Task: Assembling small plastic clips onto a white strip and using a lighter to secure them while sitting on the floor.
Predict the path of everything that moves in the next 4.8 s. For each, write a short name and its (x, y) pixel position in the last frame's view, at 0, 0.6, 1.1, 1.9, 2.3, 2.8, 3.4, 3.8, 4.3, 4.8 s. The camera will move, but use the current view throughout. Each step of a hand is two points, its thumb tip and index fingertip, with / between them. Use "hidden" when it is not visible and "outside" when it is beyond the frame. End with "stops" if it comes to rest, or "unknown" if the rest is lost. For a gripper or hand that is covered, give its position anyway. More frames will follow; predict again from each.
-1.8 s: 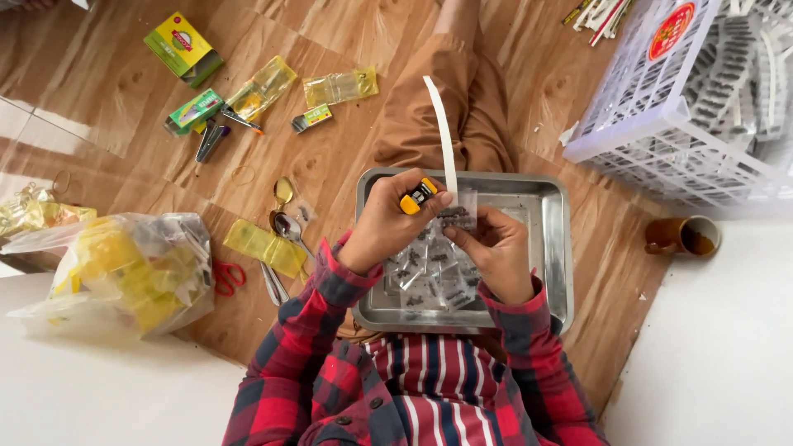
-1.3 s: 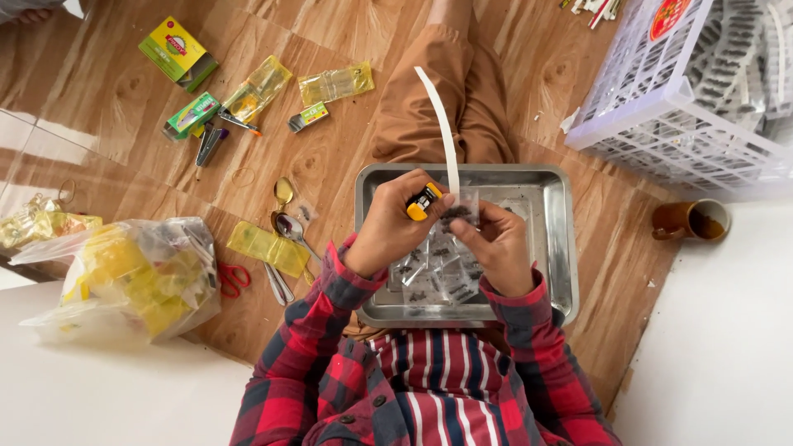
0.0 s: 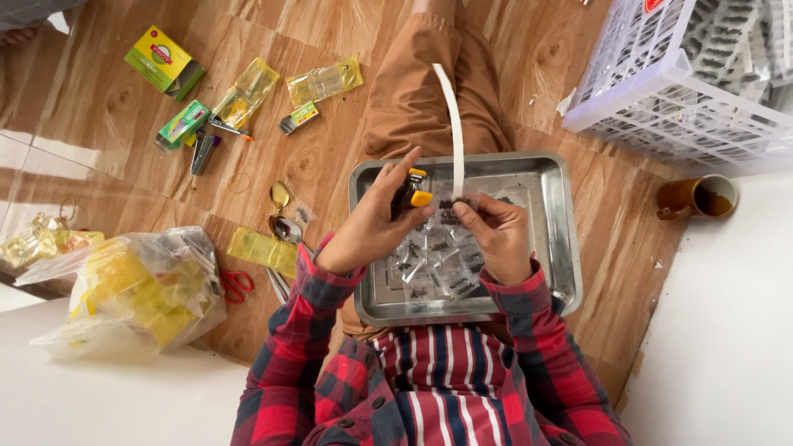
yellow and black stapler: (411, 193) (431, 209) (434, 211) (344, 181) (360, 205) (414, 206) (429, 198) (422, 197) (428, 202) (429, 204)
long white strip: (456, 126) (442, 112) (453, 113) (336, 110) (376, 109) (447, 106) (441, 108) (432, 124) stops
small clear packet of dark bits: (456, 204) (459, 211) (458, 221) (381, 216) hidden hidden hidden hidden hidden hidden
small clear packet of dark bits: hidden hidden hidden (436, 218) (437, 216) (451, 216) (455, 217) stops
left hand: (434, 210)/(422, 151) (448, 231)/(448, 190) (450, 228)/(450, 201) (376, 176)/(365, 195) (384, 206)/(374, 208) (440, 209)/(427, 209) (459, 206)/(440, 212) (450, 197)/(434, 211) (451, 205)/(434, 216) (456, 206)/(435, 219)
right hand: (456, 207)/(455, 208) (446, 215)/(448, 208) (449, 217)/(456, 200) (418, 223)/(431, 208) (420, 216)/(425, 209) (458, 204)/(460, 201) (457, 215)/(461, 210) (439, 239)/(446, 222) (448, 226)/(449, 219) (451, 227)/(451, 223)

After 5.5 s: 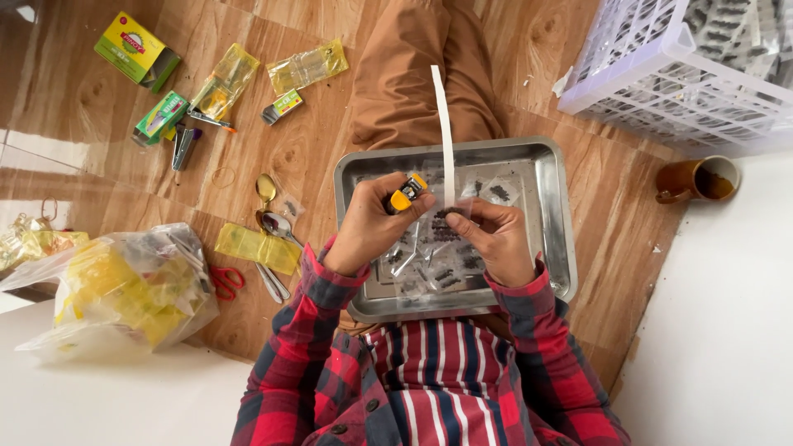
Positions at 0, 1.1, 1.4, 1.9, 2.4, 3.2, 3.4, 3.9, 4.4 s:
yellow and black stapler: (405, 195) (395, 199) (395, 200) (413, 206) (415, 211) (430, 190) (445, 197) (454, 201) (449, 196)
long white strip: (445, 131) (433, 135) (431, 134) (436, 128) (419, 107) (444, 140) (441, 139) (449, 142) (449, 141)
left hand: (432, 200)/(420, 208) (424, 200)/(417, 207) (425, 200)/(417, 207) (426, 227)/(424, 180) (430, 225)/(430, 202) (422, 198)/(425, 185) (440, 208)/(442, 191) (449, 224)/(448, 200) (441, 218)/(440, 193)
right hand: (446, 217)/(448, 217) (446, 219)/(446, 217) (446, 220)/(445, 217) (443, 217)/(443, 209) (434, 225)/(437, 204) (452, 209)/(448, 200) (453, 204)/(450, 200) (461, 197)/(452, 202) (452, 206)/(446, 193)

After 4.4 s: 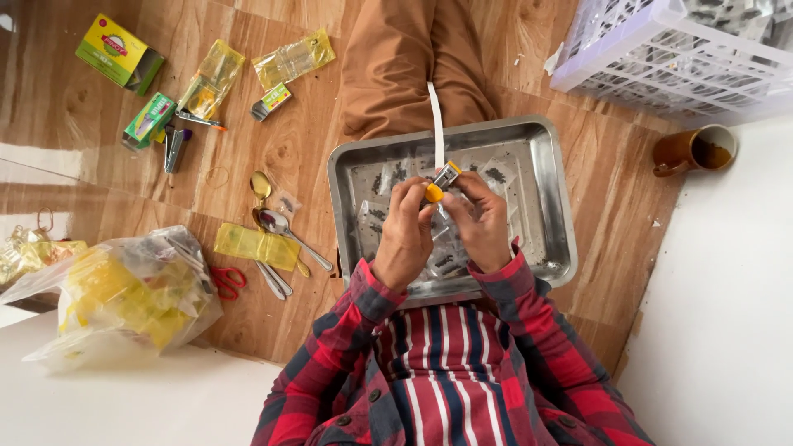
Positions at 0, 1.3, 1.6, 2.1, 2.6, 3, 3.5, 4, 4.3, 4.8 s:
yellow and black stapler: (440, 183) (384, 195) (403, 184) (394, 184) (404, 183) (403, 185) (396, 183) (408, 201) (407, 212) (401, 211)
long white strip: (437, 126) (434, 106) (428, 131) (425, 131) (388, 101) (398, 125) stops
small clear packet of dark bits: hidden (445, 195) (445, 200) (441, 200) (442, 202) (438, 207) (437, 200) (440, 210) (440, 220) (438, 217)
left hand: (433, 205)/(430, 181) (414, 218)/(411, 172) (447, 198)/(429, 176) (435, 191)/(423, 170) (446, 192)/(421, 194) (447, 194)/(421, 198) (438, 194)/(421, 196) (435, 207)/(423, 211) (437, 217)/(422, 220) (431, 220)/(419, 222)
right hand: (443, 193)/(437, 180) (445, 196)/(458, 183) (441, 206)/(467, 177) (437, 218)/(443, 193) (453, 198)/(445, 193) (435, 205)/(437, 206) (428, 199)/(433, 209) (445, 208)/(438, 198) (444, 214)/(439, 208) (449, 211)/(447, 206)

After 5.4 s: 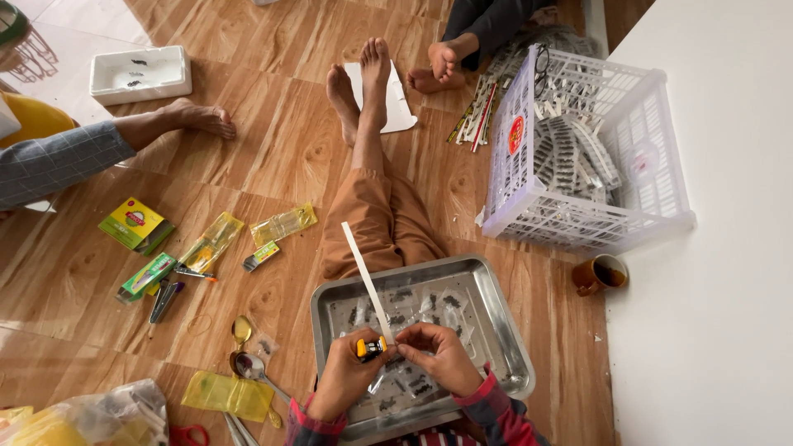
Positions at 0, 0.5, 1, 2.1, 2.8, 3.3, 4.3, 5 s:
yellow and black stapler: (369, 348) (371, 346) (354, 344) (376, 341) (366, 307) (363, 306) (370, 307) (387, 321)
long white strip: (368, 280) (376, 282) (398, 261) (419, 260) (369, 246) (368, 247) (395, 263) (378, 240)
small clear packet of dark bits: (399, 354) (397, 352) (406, 347) (423, 337) (410, 325) (399, 325) (409, 323) (411, 324)
left hand: (394, 354)/(383, 357) (387, 355)/(385, 348) (370, 352)/(365, 336) (387, 355)/(385, 338) (396, 320)/(386, 310) (393, 308)/(381, 308) (382, 324)/(374, 284) (400, 331)/(397, 307)
right hand: (400, 353)/(397, 343) (397, 352)/(396, 342) (408, 342)/(407, 334) (427, 345)/(426, 336) (409, 345)/(415, 322) (400, 342)/(403, 319) (409, 322)/(409, 317) (404, 325)/(404, 318)

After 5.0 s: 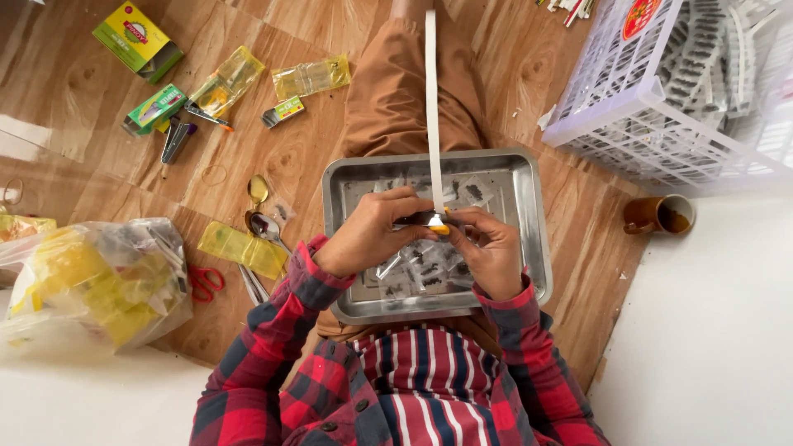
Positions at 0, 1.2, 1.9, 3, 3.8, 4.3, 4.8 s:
yellow and black stapler: (424, 221) (397, 227) (402, 246) (426, 262) (416, 254) (425, 268) (428, 269)
long white strip: (432, 111) (412, 173) (432, 170) (441, 170) (430, 161) (453, 171) (444, 170)
small clear packet of dark bits: hidden (499, 187) (504, 176) (463, 263) (474, 250) (457, 263) (459, 260)
left hand: (437, 235)/(440, 207) (423, 234)/(413, 227) (420, 250)/(413, 243) (422, 268)/(422, 258) (404, 265)/(415, 249) (413, 274)/(426, 255) (418, 279)/(424, 259)
right hand: (440, 226)/(442, 218) (481, 183)/(496, 175) (501, 178)/(496, 168) (443, 268)/(443, 260) (463, 255)/(466, 259) (449, 267)/(453, 252) (450, 266)/(451, 256)

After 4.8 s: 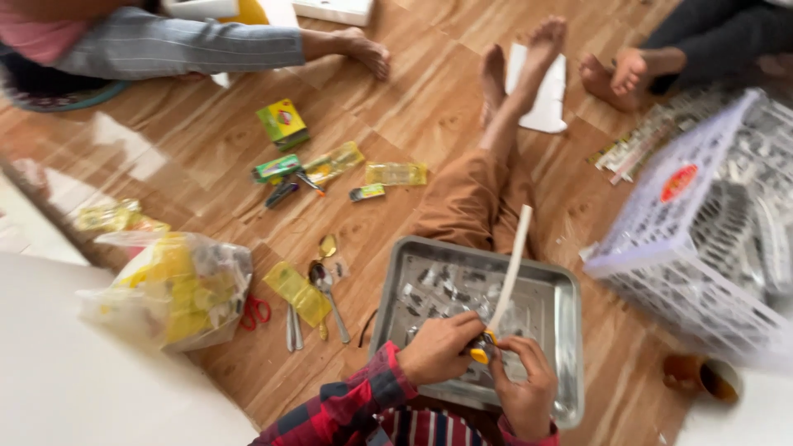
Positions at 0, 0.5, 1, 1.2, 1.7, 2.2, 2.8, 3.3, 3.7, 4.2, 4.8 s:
yellow and black stapler: (480, 347) (489, 326) (499, 282) (504, 288) (502, 286) (502, 294) (501, 297) (500, 298) (503, 311) (502, 310) (486, 312)
long white strip: (514, 268) (522, 250) (519, 215) (518, 231) (519, 223) (522, 223) (513, 230) (538, 251) (519, 235) (529, 234) (511, 253)
small clear packet of dark bits: (506, 353) (530, 329) (521, 327) (523, 316) (514, 322) (513, 317) (511, 319) (520, 317) (523, 323) (521, 327) (499, 329)
left hand: (468, 353)/(479, 335) (486, 333)/(492, 322) (511, 297)/(506, 291) (522, 306)/(510, 301) (520, 299)/(504, 300) (510, 306)/(506, 301) (508, 308)/(501, 305) (504, 316)/(512, 278) (506, 325)/(514, 305) (507, 321)/(511, 308) (484, 324)/(491, 309)
right hand: (496, 357)/(500, 347) (537, 345)/(542, 333) (534, 331)/(542, 326) (523, 316)/(530, 316) (497, 336)/(513, 318) (511, 326)/(512, 323) (506, 325)/(507, 327) (518, 321)/(522, 320) (511, 322)/(514, 318) (500, 329)/(521, 301) (499, 325)/(503, 309)

